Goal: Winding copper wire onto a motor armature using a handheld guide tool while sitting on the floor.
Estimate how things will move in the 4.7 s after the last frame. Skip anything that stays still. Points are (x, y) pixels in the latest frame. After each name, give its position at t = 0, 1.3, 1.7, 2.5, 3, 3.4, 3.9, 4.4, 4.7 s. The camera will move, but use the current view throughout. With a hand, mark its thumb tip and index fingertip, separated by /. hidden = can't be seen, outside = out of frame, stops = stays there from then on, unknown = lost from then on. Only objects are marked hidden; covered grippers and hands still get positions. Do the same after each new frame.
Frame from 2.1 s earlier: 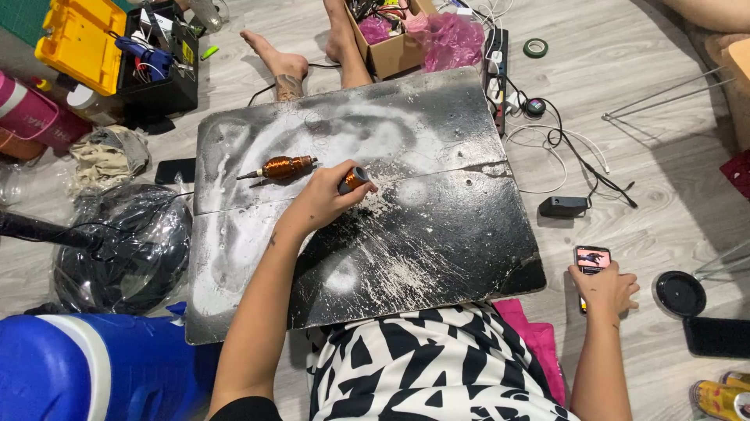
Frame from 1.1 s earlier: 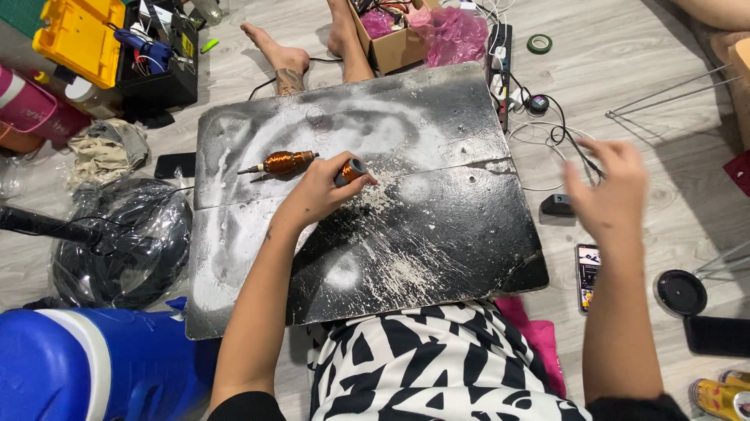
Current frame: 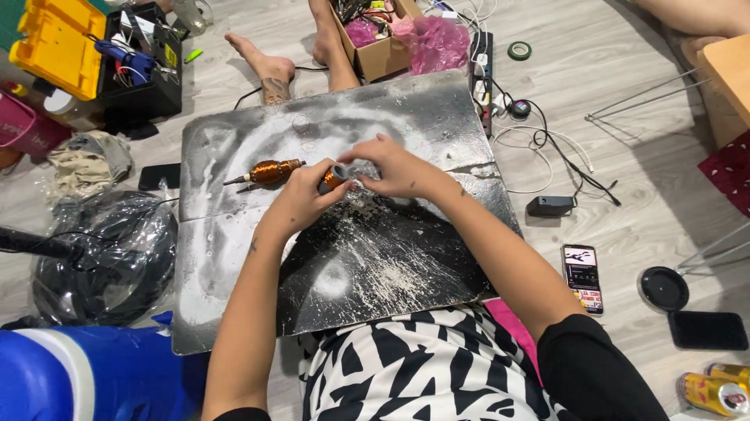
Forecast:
gray tube wound with copper wire: (330, 180) (325, 172) (315, 165) (303, 163) (312, 163) (313, 163) (315, 165) stops
left hand: (349, 182)/(341, 181) (342, 174)/(333, 171) (333, 165)/(335, 168) (323, 152)/(326, 156) (335, 156)/(334, 154) (336, 156)/(336, 158) stops
right hand: (361, 178)/(341, 162) (352, 193)/(343, 172) (345, 192)/(344, 168) (348, 185)/(342, 148) (346, 171)/(347, 156) (345, 177)/(350, 163) (353, 171)/(350, 185) (366, 173)/(353, 181) (353, 174)/(352, 174)

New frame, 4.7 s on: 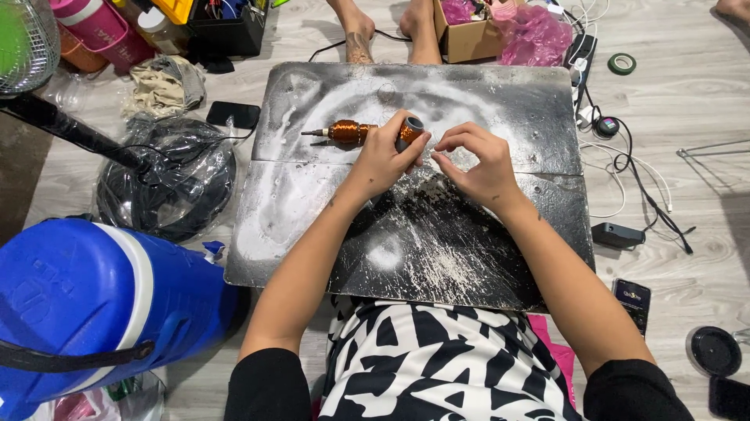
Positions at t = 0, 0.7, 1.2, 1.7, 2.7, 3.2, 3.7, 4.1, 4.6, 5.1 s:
gray tube wound with copper wire: (403, 139) (390, 150) (383, 149) (410, 139) (360, 143) (398, 142) (412, 148) (411, 156) (413, 154) (427, 195)
left hand: (427, 134)/(423, 137) (417, 125)/(418, 136) (408, 116)/(407, 126) (434, 130)/(429, 135) (382, 96)/(381, 115) (420, 138)/(415, 146) (432, 156)/(426, 144) (427, 169)/(429, 152) (427, 164)/(431, 148) (432, 204)/(432, 197)
right hand: (437, 152)/(438, 151) (441, 143)/(436, 158) (456, 148)/(447, 147) (446, 147)/(436, 147) (476, 128)/(484, 148) (466, 140)/(485, 109) (442, 156)/(438, 150) (449, 156)/(444, 158) (448, 160)/(443, 160) (450, 165)/(448, 161)

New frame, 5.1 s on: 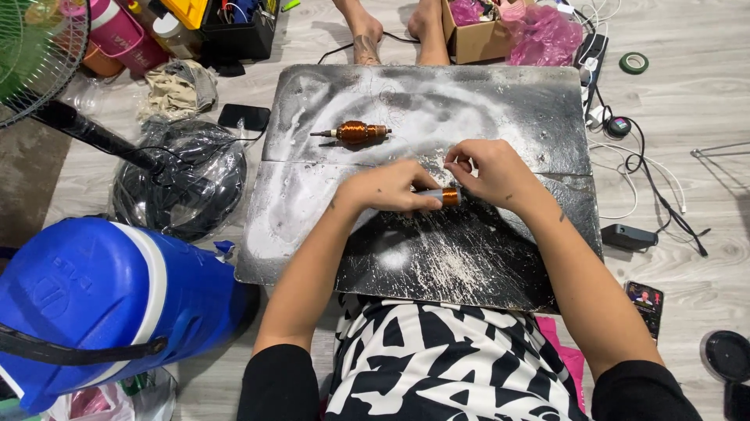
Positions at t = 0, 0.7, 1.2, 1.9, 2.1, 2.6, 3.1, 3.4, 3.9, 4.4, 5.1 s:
gray tube wound with copper wire: (431, 196) (422, 155) (424, 176) (425, 192) (427, 194) (416, 155) (406, 164) (407, 171) (424, 189) (412, 152) (384, 136)
left hand: (436, 204)/(437, 198) (425, 160)/(423, 173) (431, 178)/(423, 191) (426, 193)/(424, 206) (430, 194)/(425, 203) (416, 159)/(415, 172) (416, 146)/(415, 177) (421, 154)/(411, 185) (430, 186)/(434, 188) (433, 147)/(431, 161) (390, 100)/(403, 121)
right hand: (454, 166)/(452, 162) (448, 164)/(441, 160) (445, 173)/(446, 168) (451, 166)/(448, 161) (451, 166)/(448, 162) (442, 174)/(442, 172) (445, 171)/(440, 165) (444, 173)/(439, 167) (446, 175)/(448, 169) (446, 172)/(441, 167) (468, 136)/(460, 110)

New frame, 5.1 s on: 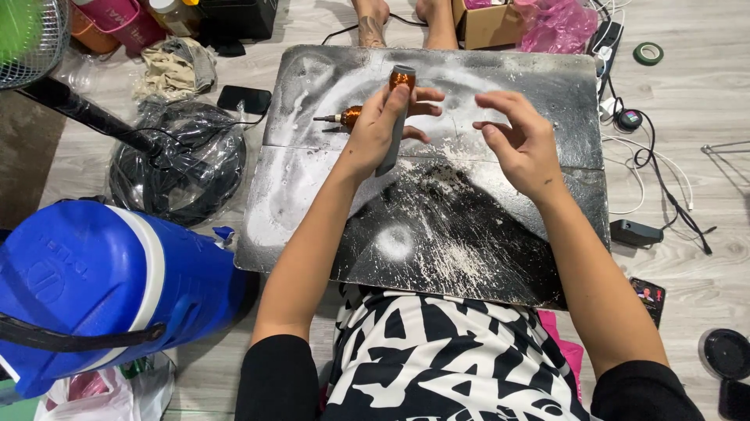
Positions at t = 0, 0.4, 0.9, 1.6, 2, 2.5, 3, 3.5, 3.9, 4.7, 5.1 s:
gray tube wound with copper wire: (395, 122) (388, 117) (403, 129) (420, 141) (420, 144) (419, 143) (419, 148) (423, 149) (422, 149) (426, 127) (431, 124)
left hand: (403, 82)/(416, 106) (371, 72)/(404, 90) (395, 81)/(420, 104) (424, 98)/(443, 118) (430, 101)/(442, 125) (428, 99)/(438, 123) (437, 102)/(444, 127) (446, 106)/(451, 131) (443, 110)/(450, 133) (446, 115)/(444, 132) (448, 116)/(449, 127)
right hand: (483, 124)/(476, 96) (480, 130)/(477, 98) (482, 143)/(465, 125) (483, 138)/(471, 128) (496, 137)/(459, 135) (487, 131)/(449, 135) (468, 152)/(445, 146) (456, 150)/(444, 138) (457, 150)/(439, 145) (495, 156)/(463, 162) (510, 198)/(515, 213)

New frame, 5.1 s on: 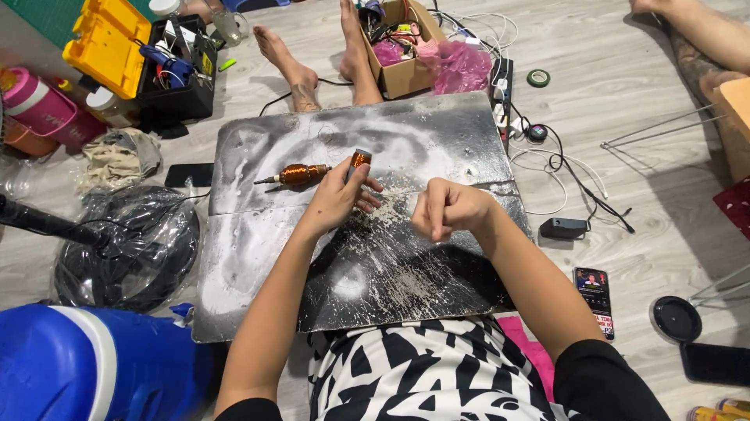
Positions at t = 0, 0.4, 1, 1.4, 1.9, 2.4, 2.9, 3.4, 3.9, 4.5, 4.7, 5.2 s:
gray tube wound with copper wire: (355, 171) (358, 170) (364, 174) (367, 175) (348, 162) (348, 166) (326, 164) (333, 177) (334, 178) (336, 178) (339, 173) (348, 165)
left hand: (366, 162)/(372, 171) (367, 162)/(373, 174) (383, 172)/(381, 177) (378, 172)/(378, 169) (359, 158)/(366, 158) (362, 164)/(365, 168) (329, 145)/(346, 154) (330, 145)/(347, 158) (329, 145)/(344, 158) (336, 147)/(351, 159) (343, 150)/(356, 162) (360, 161)/(367, 166)
right hand: (433, 224)/(439, 237) (430, 183)/(422, 188) (368, 201)/(368, 194) (375, 185)/(374, 181) (385, 180)/(380, 165) (395, 166)/(403, 154) (400, 159)/(393, 140) (383, 186)/(375, 154) (386, 179)/(382, 174) (386, 176)/(383, 167) (383, 179)/(385, 170) (379, 183)/(374, 179)

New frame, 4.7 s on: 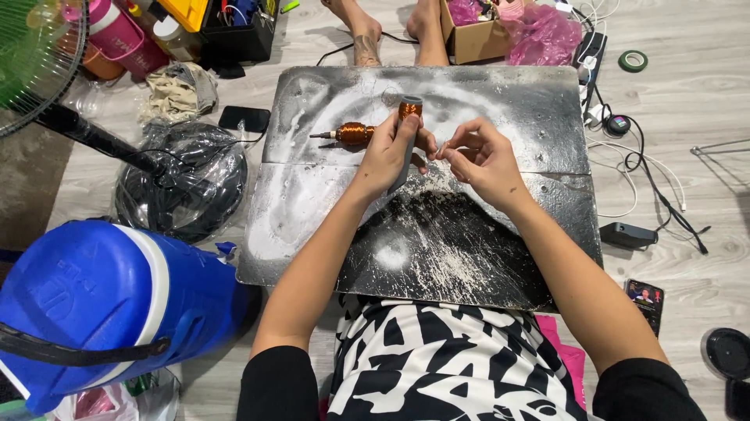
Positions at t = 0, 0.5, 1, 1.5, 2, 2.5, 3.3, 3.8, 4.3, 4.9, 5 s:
gray tube wound with copper wire: (405, 138) (416, 131) (435, 149) (419, 134) (418, 135) (428, 135) (431, 140) (430, 151) (431, 170) (462, 133) (465, 123)
left hand: (414, 113)/(424, 129) (432, 127)/(436, 134) (450, 152)/(442, 139) (435, 129)/(446, 125) (435, 127)/(440, 130) (442, 132)/(433, 93) (449, 143)/(443, 98) (449, 148)/(442, 143) (442, 180)/(437, 168) (414, 129)/(432, 124) (406, 123)/(424, 120)
right hand: (449, 151)/(453, 141) (444, 154)/(439, 150) (450, 147)/(439, 140) (443, 155)/(447, 147) (443, 171)/(435, 157) (435, 163)/(433, 153) (446, 170)/(451, 163) (443, 159)/(447, 130) (439, 177)/(429, 163) (481, 137)/(481, 114) (492, 126)/(492, 104)

